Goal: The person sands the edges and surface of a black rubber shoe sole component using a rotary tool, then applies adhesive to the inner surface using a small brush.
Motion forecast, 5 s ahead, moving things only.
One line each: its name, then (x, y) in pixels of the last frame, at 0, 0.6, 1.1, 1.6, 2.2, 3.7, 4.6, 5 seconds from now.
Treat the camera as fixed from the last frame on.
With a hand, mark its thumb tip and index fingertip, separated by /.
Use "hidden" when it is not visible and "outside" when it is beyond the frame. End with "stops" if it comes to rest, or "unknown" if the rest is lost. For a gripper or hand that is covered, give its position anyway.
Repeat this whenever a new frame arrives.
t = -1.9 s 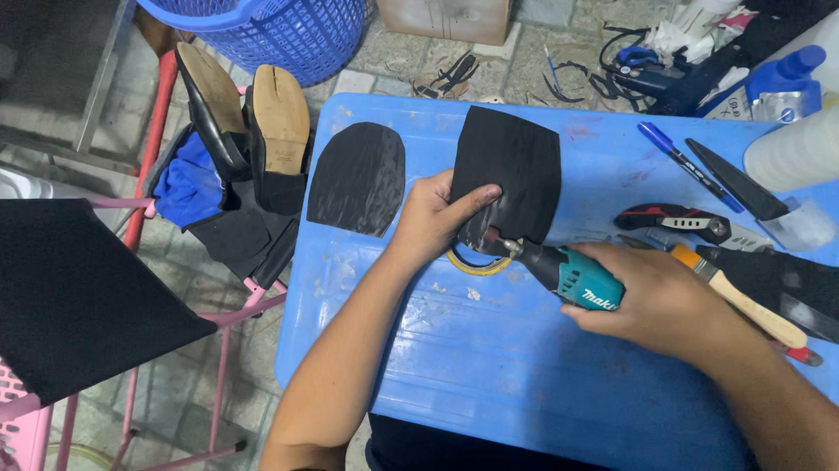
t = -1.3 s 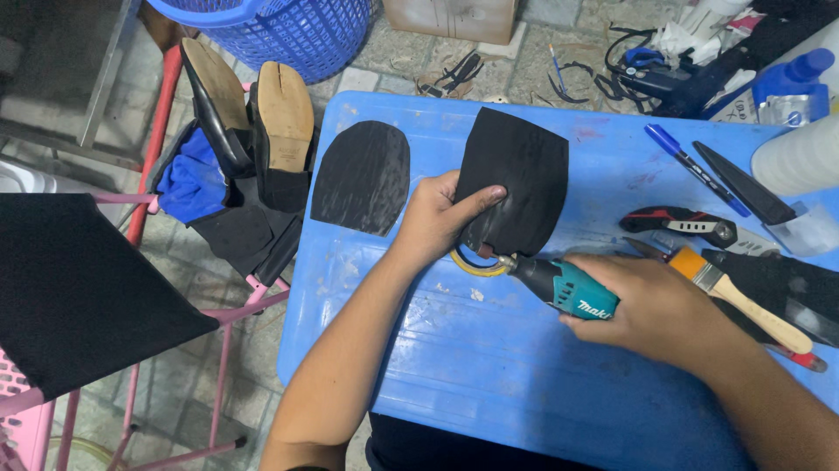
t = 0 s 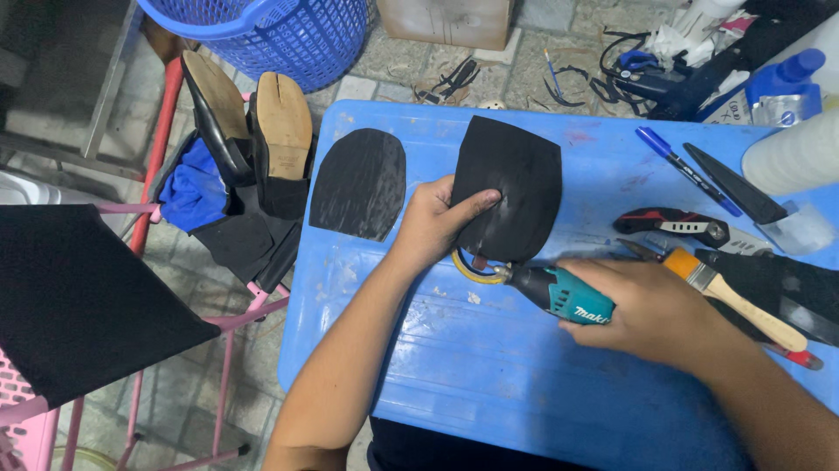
black rubber half-sole piece: (506, 187) (505, 175) (508, 176) (508, 178) (509, 171) (517, 192) stops
teal Makita rotary tool: (579, 297) (607, 282) (603, 283) (595, 287) (598, 284) (616, 267) (606, 275) (608, 274)
left hand: (494, 196)/(496, 189) (485, 200)/(490, 174) (491, 201)/(492, 165) (490, 202)/(494, 173) (487, 201)/(490, 170) (486, 200)/(503, 196) (487, 204)/(502, 206) (487, 205)/(504, 207)
right hand: (560, 327)/(548, 264) (590, 315)/(586, 246) (582, 311)/(579, 245) (579, 314)/(570, 249) (580, 311)/(576, 249) (587, 299)/(591, 251) (581, 305)/(585, 254) (582, 305)/(587, 252)

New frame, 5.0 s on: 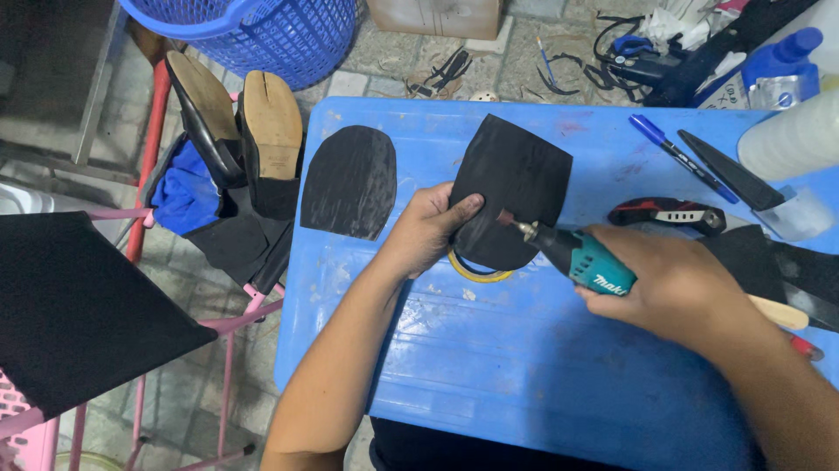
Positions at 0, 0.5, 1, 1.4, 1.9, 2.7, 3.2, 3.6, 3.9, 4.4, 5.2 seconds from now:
black rubber half-sole piece: (510, 191) (513, 189) (511, 190) (497, 201) (502, 201) (494, 192) (490, 184) (492, 180) (491, 182) (487, 181) (502, 204)
teal Makita rotary tool: (602, 266) (587, 276) (590, 275) (619, 261) (607, 259) (605, 254) (589, 274) (581, 287) (579, 281) (591, 273) (634, 249)
left hand: (477, 200)/(495, 201) (467, 189)/(490, 204) (465, 190)/(489, 199) (476, 204)/(484, 185) (462, 185)/(481, 193) (452, 178)/(473, 183) (441, 169)/(466, 176) (438, 170)/(464, 178) (440, 173)/(466, 180) (438, 171)/(465, 176) (462, 193)/(481, 185)
right hand: (576, 298)/(579, 244) (569, 300)/(568, 245) (569, 306)/(569, 243) (583, 296)/(589, 248) (581, 288)/(584, 242) (578, 285)/(576, 226) (567, 306)/(559, 242) (564, 316)/(561, 249) (562, 316)/(560, 249) (568, 307)/(568, 239) (610, 279)/(615, 212)

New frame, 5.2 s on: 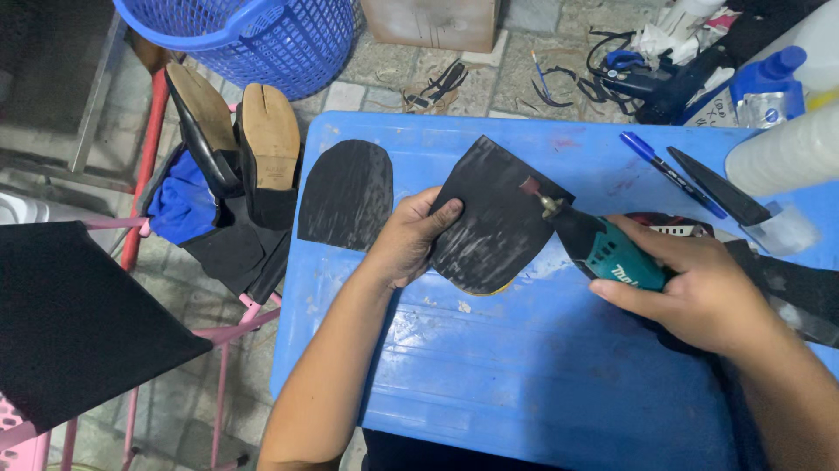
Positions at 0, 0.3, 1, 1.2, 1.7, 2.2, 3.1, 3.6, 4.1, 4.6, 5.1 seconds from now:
black rubber half-sole piece: (496, 215) (491, 211) (489, 208) (487, 212) (488, 220) (489, 222) (492, 191) (490, 186) (495, 189) (482, 183) (472, 188)
teal Makita rotary tool: (624, 262) (610, 265) (618, 263) (598, 276) (606, 258) (605, 257) (562, 302) (557, 301) (557, 306) (606, 274) (600, 281)
left hand: (456, 203)/(475, 195) (453, 202)/(470, 193) (452, 197)/(464, 189) (454, 198)/(468, 190) (461, 207)/(472, 196) (463, 208)/(474, 200) (440, 185)/(464, 192) (429, 184)/(458, 186) (433, 183)/(462, 180) (432, 178)/(456, 172) (442, 183)/(445, 163)
right hand: (600, 291)/(606, 225) (585, 300)/(586, 233) (591, 297)/(599, 225) (576, 306)/(581, 241) (580, 285)/(595, 211) (578, 285)/(592, 217) (546, 335)/(539, 266) (539, 333)/(529, 259) (536, 338)/(527, 263) (583, 307)/(582, 242) (579, 316)/(573, 246)

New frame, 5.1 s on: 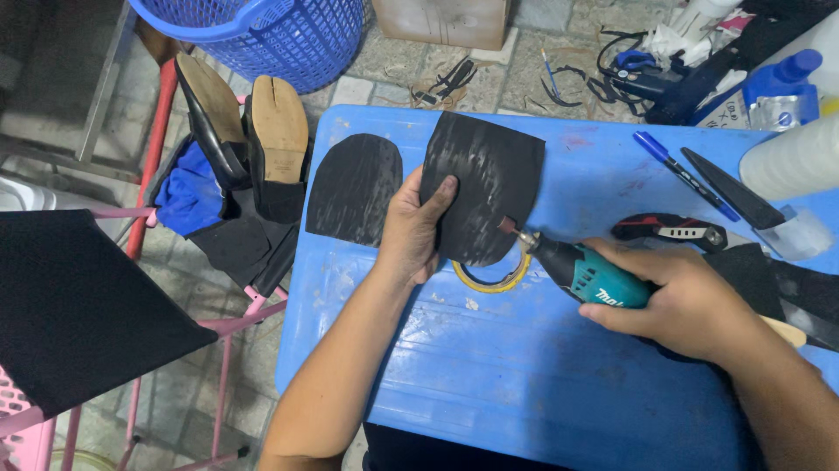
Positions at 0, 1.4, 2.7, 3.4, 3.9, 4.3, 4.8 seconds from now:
black rubber half-sole piece: (481, 186) (436, 145) (480, 166) (514, 226) (508, 201) (511, 204) (498, 189)
teal Makita rotary tool: (610, 281) (631, 281) (622, 282) (609, 269) (582, 300) (575, 307) (604, 284)
left hand: (451, 180)/(454, 160) (461, 189)/(454, 176) (480, 210)/(477, 196) (469, 239)/(496, 200) (457, 207)/(486, 189) (441, 189)/(491, 189) (421, 176)/(460, 174)
right hand: (588, 316)/(582, 246) (609, 313)/(604, 239) (596, 318)/(592, 249) (576, 297)/(596, 223) (555, 330)/(556, 250) (553, 338)/(546, 261) (581, 316)/(589, 242)

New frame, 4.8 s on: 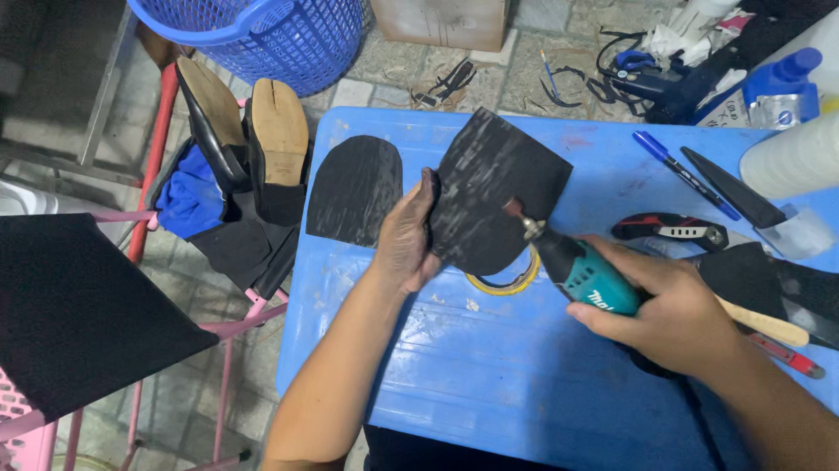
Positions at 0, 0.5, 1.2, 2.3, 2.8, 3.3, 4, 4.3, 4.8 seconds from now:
black rubber half-sole piece: (496, 190) (460, 192) (464, 201) (470, 199) (461, 196) (447, 192) (478, 215) (483, 213) (485, 211)
teal Makita rotary tool: (602, 284) (658, 248) (621, 281) (687, 353) (656, 360) (637, 369) stops
small wooden brush with orange bristles: (747, 318) (747, 318) (747, 318) (747, 318) (747, 318) (739, 308) (762, 264) (492, 293) (475, 241)
left hand: (419, 177)/(458, 175) (442, 202)/(431, 159) (602, 370)/(605, 282) (475, 228)/(470, 207) (459, 190)/(424, 141) (423, 174)/(417, 141) (455, 174)/(471, 174) (465, 181)/(477, 173) (465, 181)/(476, 173)
right hand: (578, 316)/(586, 242) (654, 236)/(633, 206) (631, 265)/(580, 243) (639, 339)/(656, 298) (622, 361)/(654, 297) (711, 335)/(708, 307) (764, 295)/(783, 282) (509, 319)/(500, 291) (491, 243)/(479, 238)

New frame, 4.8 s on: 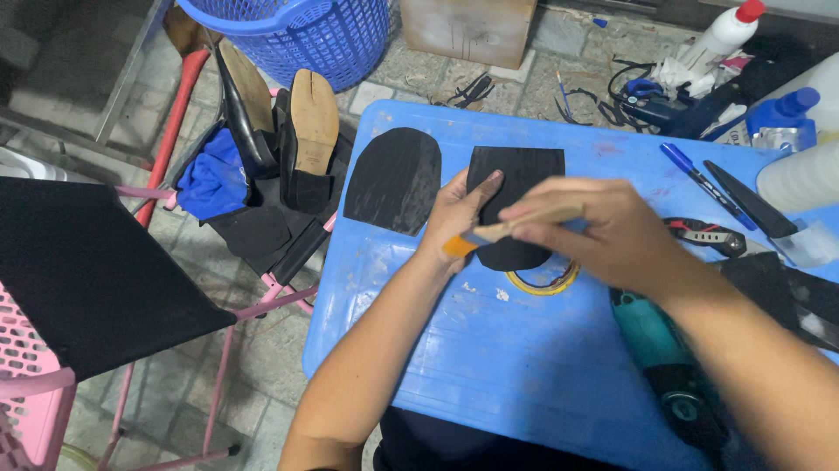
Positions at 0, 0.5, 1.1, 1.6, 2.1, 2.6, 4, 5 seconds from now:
black rubber half-sole piece: (515, 203) (515, 195) (520, 191) (523, 185) (516, 185) (502, 144) (562, 286) (535, 219)
small wooden brush with orange bristles: (514, 225) (557, 187) (544, 177) (543, 219) (589, 261) (640, 283) (681, 237) (694, 316)
left hand: (497, 174)/(506, 168) (483, 165)/(494, 163) (502, 180)/(507, 152) (494, 173)/(510, 166) (461, 162)/(486, 151) (440, 150)/(461, 136) (559, 277)/(558, 277) (507, 206)/(512, 187)
right hand: (538, 223)/(526, 218) (564, 191)/(547, 183) (536, 200)/(529, 201) (576, 207)/(557, 204) (588, 283)/(568, 252) (625, 317)/(623, 283) (618, 228)/(589, 209) (647, 338)/(655, 303)

